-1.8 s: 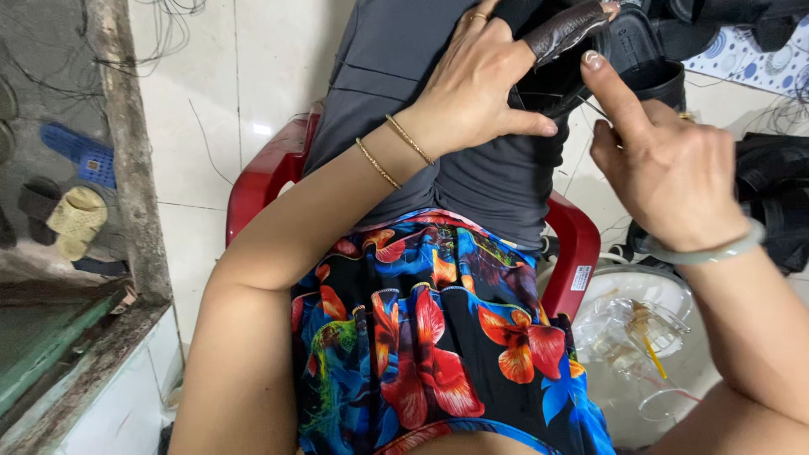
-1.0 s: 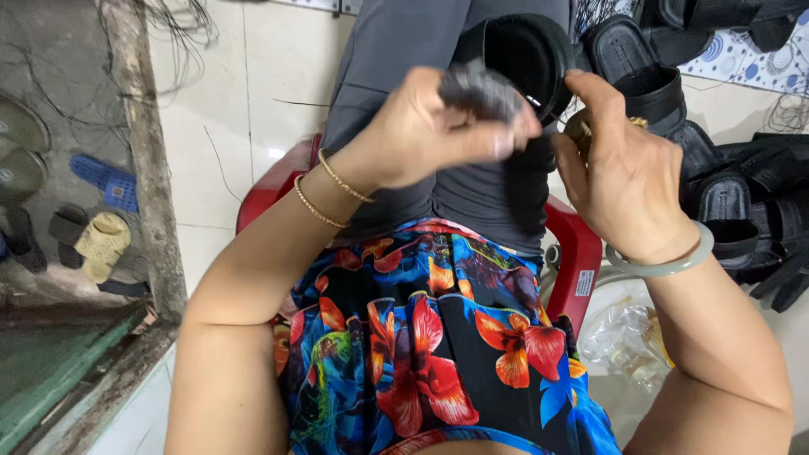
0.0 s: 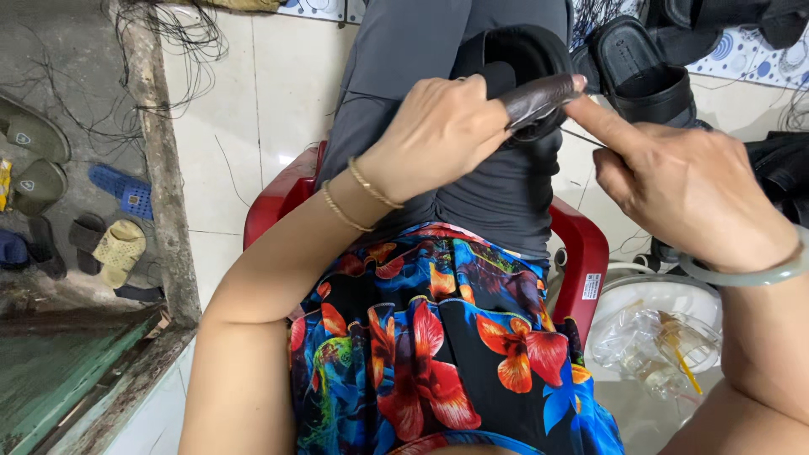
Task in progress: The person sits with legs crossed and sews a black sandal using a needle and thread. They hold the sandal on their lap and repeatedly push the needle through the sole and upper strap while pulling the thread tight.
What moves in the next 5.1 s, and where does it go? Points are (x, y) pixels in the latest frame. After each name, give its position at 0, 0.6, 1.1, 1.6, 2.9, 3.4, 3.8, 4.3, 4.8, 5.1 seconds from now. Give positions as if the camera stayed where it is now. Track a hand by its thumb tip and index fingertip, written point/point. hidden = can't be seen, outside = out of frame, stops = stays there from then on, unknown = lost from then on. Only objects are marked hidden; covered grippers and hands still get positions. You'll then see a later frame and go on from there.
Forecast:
black slide sandal: (516, 76) (491, 84) (508, 77) (494, 68) (494, 68) (494, 68) (494, 68) (513, 68) (525, 70) (524, 72)
wooden-handled sewing awl: (594, 143) (583, 206) (586, 136) (581, 148) (646, 177) (604, 110) (559, 108) (565, 100) stops
black sewing thread: hidden (490, 101) (398, 46) (473, 72) (488, 68) (397, 58) (379, 31) (388, 47) stops
left hand: (511, 126)/(486, 117) (477, 60)/(439, 78) (509, 134)/(467, 101) (516, 150)/(452, 164) (520, 37)/(447, 39) (234, 38)/(209, 28) (482, 130)/(473, 53) (533, 128)/(531, 14) (539, 134)/(533, 24) (538, 131)/(537, 19)
right hand: (618, 154)/(579, 101) (608, 193)/(588, 211) (566, 115)/(568, 128) (577, 129)/(570, 135) (670, 146)/(640, 174) (607, 141)/(595, 75) (587, 138)/(565, 91) (593, 139)/(570, 82) (598, 128)/(558, 62) (571, 101)/(548, 62)

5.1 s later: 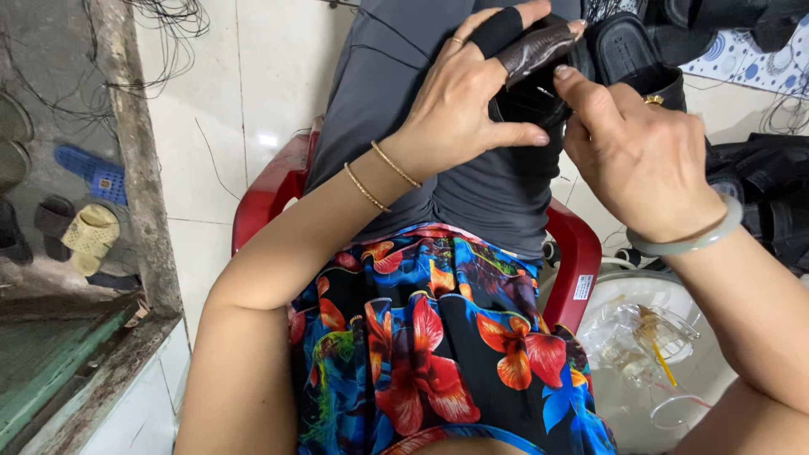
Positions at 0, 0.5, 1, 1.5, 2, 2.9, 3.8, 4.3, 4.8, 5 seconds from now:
black slide sandal: (537, 78) (527, 71) (538, 74) (522, 78) (518, 71) (518, 71) (518, 71) (503, 82) (498, 71) (498, 71)
wooden-handled sewing awl: (583, 117) (585, 120) (612, 162) (639, 202) (635, 134) (634, 125) (693, 136) (583, 169) (510, 271) (614, 170)
black sewing thread: (392, 44) (462, 68) (533, 92) (606, 116) (569, 110) (603, 137) (514, 71) (422, 82) (345, 91) (363, 91)
left hand: (547, 139)/(557, 24) (524, 149)/(546, 138) (528, 146)/(509, 107) (526, 67)/(504, 73) (526, 116)/(555, 85) (514, 101)/(510, 85) outside (515, 139)/(556, 37) (468, 167)/(452, 175) (263, 102)/(265, 115)
right hand: (583, 111)/(564, 70) (585, 132)/(584, 84) (638, 151)/(588, 98) (663, 212)/(639, 193) (613, 116)/(604, 127) (610, 127)/(621, 68) (729, 83)/(696, 115) (541, 158)/(555, 107) (481, 265)/(471, 247) (589, 187)/(590, 152)

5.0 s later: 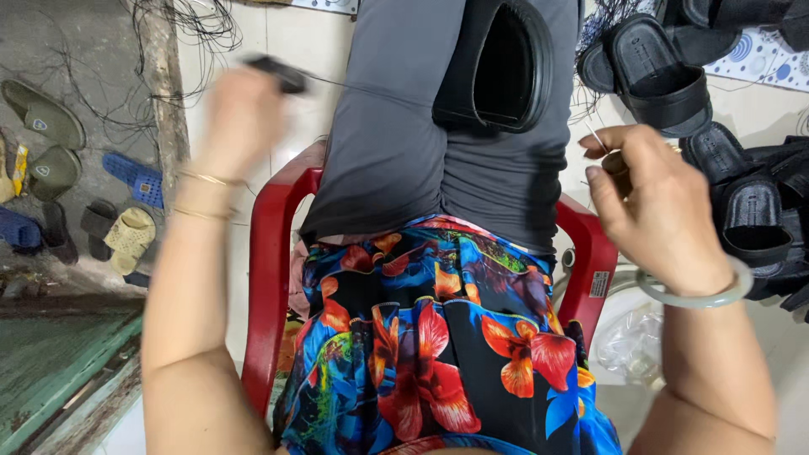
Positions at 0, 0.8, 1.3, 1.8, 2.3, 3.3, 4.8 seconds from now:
black slide sandal: (496, 66) (519, 79) (526, 72) (508, 74) stops
wooden-handled sewing awl: (612, 158) (580, 140) (562, 130) (564, 136) (570, 139) (584, 146) (612, 184)
black sewing thread: (373, 94) (372, 96) (372, 96) (386, 96) (383, 98) (549, 139) (431, 70)
left hand: (279, 104)/(281, 116) (526, 144)/(554, 53) (529, 134)/(537, 58) (506, 171)/(510, 150) (512, 145)/(497, 118) (490, 119)/(472, 92) unknown
right hand: (587, 176)/(587, 141) (582, 172)/(564, 124) (564, 149)/(567, 131) (564, 156)/(571, 128) (576, 160)/(564, 107) (530, 156)/(569, 138) (615, 152)/(606, 191)

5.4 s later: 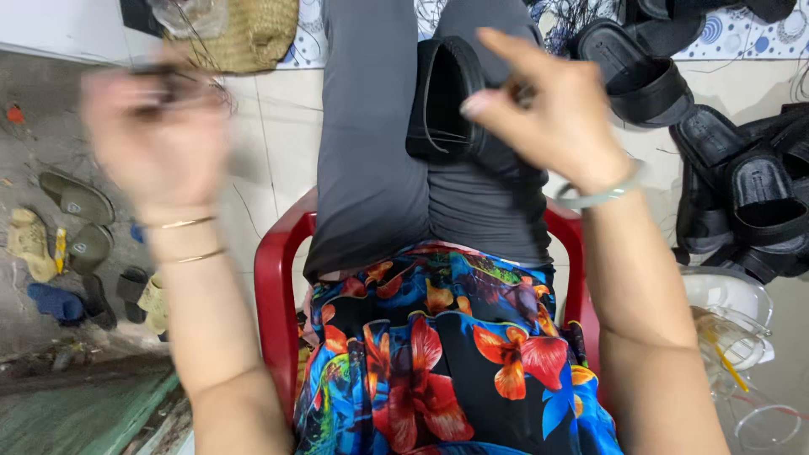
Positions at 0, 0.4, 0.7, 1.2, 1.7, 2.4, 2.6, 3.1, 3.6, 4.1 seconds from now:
black slide sandal: (446, 99) (446, 99) (446, 99) (454, 120) (461, 119) (448, 115) (440, 114) (440, 114) (449, 111) (437, 113)
wooden-handled sewing awl: (521, 94) (553, 119) (538, 127) (505, 165) (495, 161) (483, 157) (499, 160) (487, 161) (559, 189) (533, 170)
black sewing thread: (442, 133) (331, 135) (346, 133) (332, 143) (332, 143) (332, 143) (334, 142) (340, 148) (502, 163) (444, 135)
left hand: (128, 97)/(137, 113) (416, 191)/(385, 202) (238, 130)/(234, 133) (476, 179)/(471, 101) (482, 177)/(479, 100) (472, 176)/(468, 110) (430, 166)/(420, 174) (463, 167)/(449, 152) (476, 157)/(445, 166) (393, 93)/(353, 107)
right hand: (487, 96)/(488, 43) (519, 129)/(515, 82) (550, 98)/(560, 88) (533, 191)/(507, 158) (529, 182)/(501, 154) (492, 168)/(482, 129) (499, 172)/(492, 134) (498, 171)/(486, 142) (605, 226)/(572, 187) (514, 183)/(521, 165)

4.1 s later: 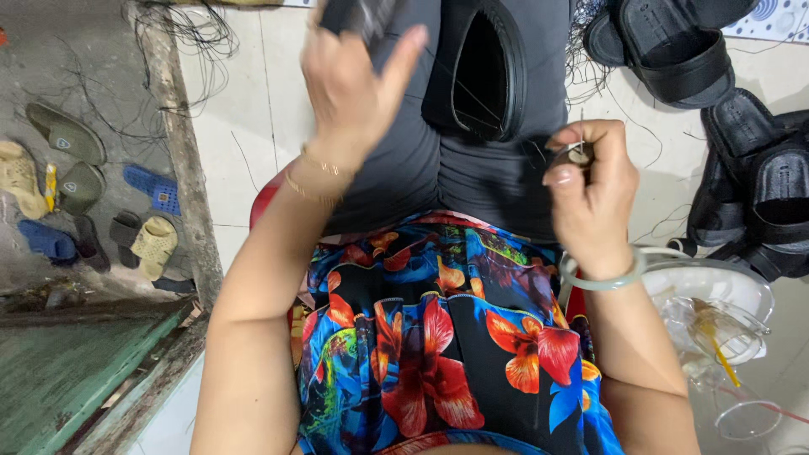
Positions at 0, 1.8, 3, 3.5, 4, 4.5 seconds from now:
black slide sandal: (478, 73) (478, 73) (499, 88) (496, 87) (481, 78) (481, 78)
wooden-handled sewing awl: (579, 152) (618, 180) hidden (547, 133) (550, 137) (547, 141)
black sewing thread: (478, 101) (453, 100) (366, 63) stops
right hand: (556, 166)/(563, 144) (632, 146)/(624, 181) (576, 153)/(545, 117) (552, 147)/(552, 130) (544, 150)/(551, 108) (542, 154)/(532, 110)

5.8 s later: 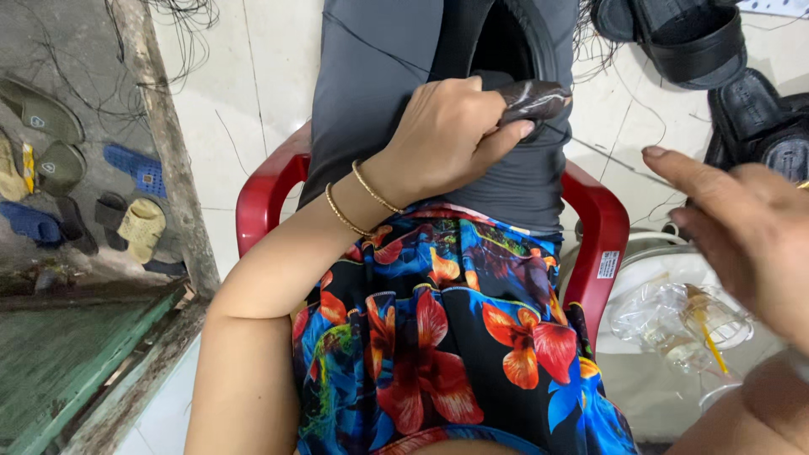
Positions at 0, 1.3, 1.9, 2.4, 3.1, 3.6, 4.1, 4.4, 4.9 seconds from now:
black slide sandal: (499, 61) (480, 75) (480, 75) (480, 75) (480, 75) (480, 75) (499, 50) (496, 56) (489, 64)
wooden-handled sewing awl: (657, 181) hidden (582, 151) (587, 129) (624, 157) (592, 118) (562, 81) (568, 49) (556, 130)
black sewing thread: (582, 142) (450, 69) (528, 152) (442, 94) (475, 114) (479, 96) (424, 106) (395, 112) (388, 99)
left hand: (525, 124)/(475, 137) (532, 197)/(503, 183) (487, 147)/(475, 115) (373, 61)/(332, 78) (393, 19)/outside outside (358, 143)/(356, 169) (221, 77)/(213, 32) (217, 81)/(187, 70)
right hand: (677, 205)/(651, 151) (586, 180)/(547, 161) (537, 143)/(539, 124) (539, 125)/(547, 129) (686, 122)/(653, 144) (497, 34)/outside (528, 57)/outside (528, 36)/(529, 2) (580, 167)/(563, 117)

